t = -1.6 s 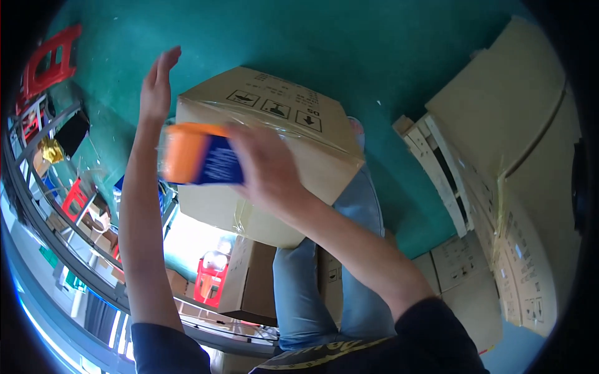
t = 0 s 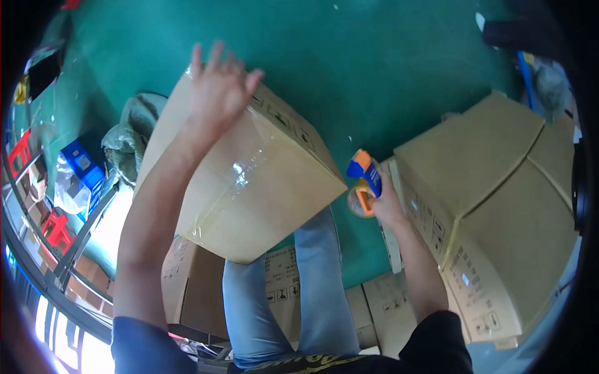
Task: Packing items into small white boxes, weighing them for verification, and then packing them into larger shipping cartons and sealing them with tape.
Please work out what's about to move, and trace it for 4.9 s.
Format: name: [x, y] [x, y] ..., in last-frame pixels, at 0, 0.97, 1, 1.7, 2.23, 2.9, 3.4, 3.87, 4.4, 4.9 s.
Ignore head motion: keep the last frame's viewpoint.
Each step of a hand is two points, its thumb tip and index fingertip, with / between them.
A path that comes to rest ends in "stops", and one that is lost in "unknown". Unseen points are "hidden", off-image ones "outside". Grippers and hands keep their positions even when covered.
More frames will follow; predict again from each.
orange and blue tape dispenser: [363, 182] [403, 180] [400, 173] [296, 152] outside outside outside stops
taped brown shipping carton: [241, 168] [241, 168] [241, 168] [241, 169] [239, 196] stops
left hand: [266, 73]/[238, 54] [335, 249]/[339, 240] [304, 245]/[305, 236] [206, 232]/[196, 221] outside outside outside outside outside outside
right hand: [375, 191]/[379, 167] [404, 188]/[408, 171] [400, 187]/[405, 167] [313, 146]/[291, 134] outside outside outside outside outside outside

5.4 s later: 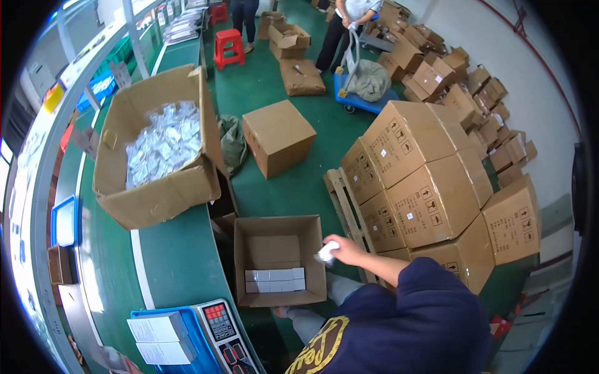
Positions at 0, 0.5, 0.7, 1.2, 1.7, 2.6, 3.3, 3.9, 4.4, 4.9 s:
taped brown shipping carton: [278, 137] [278, 137] [278, 137] [278, 137] [278, 137] [270, 133] [281, 157] [312, 109] [434, 109] [500, 217]
small white box: [117, 361] [194, 349] [234, 334] outside outside hidden hidden hidden hidden hidden
clear plastic packet of parts: [327, 252] [278, 341] [316, 334] hidden hidden hidden hidden hidden hidden hidden
left hand: [123, 370]/outside [250, 334]/[228, 354] [299, 319]/[262, 348] outside outside [247, 162]/[240, 172] [244, 165]/[245, 170] [342, 100]/[346, 108] [439, 103]/[440, 115] [487, 159]/[486, 166]
right hand: [324, 255]/[320, 244] [280, 360]/[276, 344] [320, 348]/[323, 336] [315, 366]/outside [327, 198]/[321, 193] [289, 138]/[295, 135] [313, 156]/[304, 161] [339, 92]/[327, 92] [491, 111]/[481, 102] [537, 193]/[529, 185]

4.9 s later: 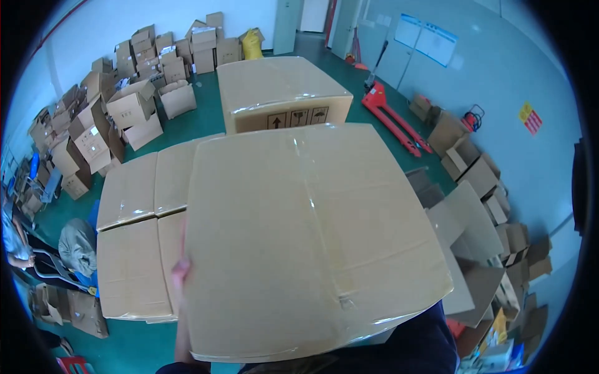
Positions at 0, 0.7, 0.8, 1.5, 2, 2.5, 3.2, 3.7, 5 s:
taped brown shipping carton: [314, 238] [329, 178] [328, 178] [336, 182] [327, 189] stops
left hand: [187, 257]/[200, 222] [267, 185]/[251, 166] [265, 185]/[248, 167] [316, 261]/[284, 210] [336, 251]/[292, 211] outside outside unknown
right hand: [320, 111]/[283, 113] [367, 103]/[349, 104] [365, 102]/[347, 103] [444, 191]/[432, 178] [410, 180]/[407, 168] outside unknown

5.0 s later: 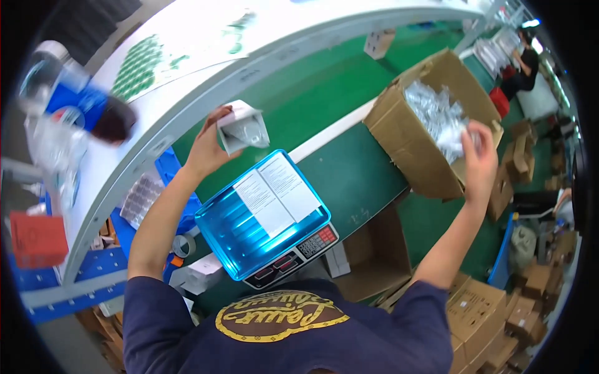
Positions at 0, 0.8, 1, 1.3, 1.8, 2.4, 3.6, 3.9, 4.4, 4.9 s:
small white box: [242, 129] [289, 245] [321, 302] [322, 331] [335, 365] outside [235, 199] [235, 199] [235, 199] hidden
clear plastic packet of parts: [456, 141] [331, 314] [340, 315] hidden hidden hidden hidden hidden hidden hidden
left hand: [242, 146]/[231, 108] [287, 295]/[248, 270] [320, 342]/[309, 282] [321, 339]/[329, 292] [344, 364]/[363, 330] outside/[391, 352] [200, 209]/[186, 204] [458, 253]/[460, 243] [450, 248]/[445, 241] [454, 195]/[450, 197]
right hand: [464, 136]/[467, 128] [293, 333]/[301, 329] [342, 360]/[388, 348] [332, 360]/[360, 337] outside/[375, 367] [394, 372]/[385, 362] [404, 269]/[401, 262] [448, 247]/[448, 242] [500, 243]/[498, 239] [513, 227]/[511, 226]

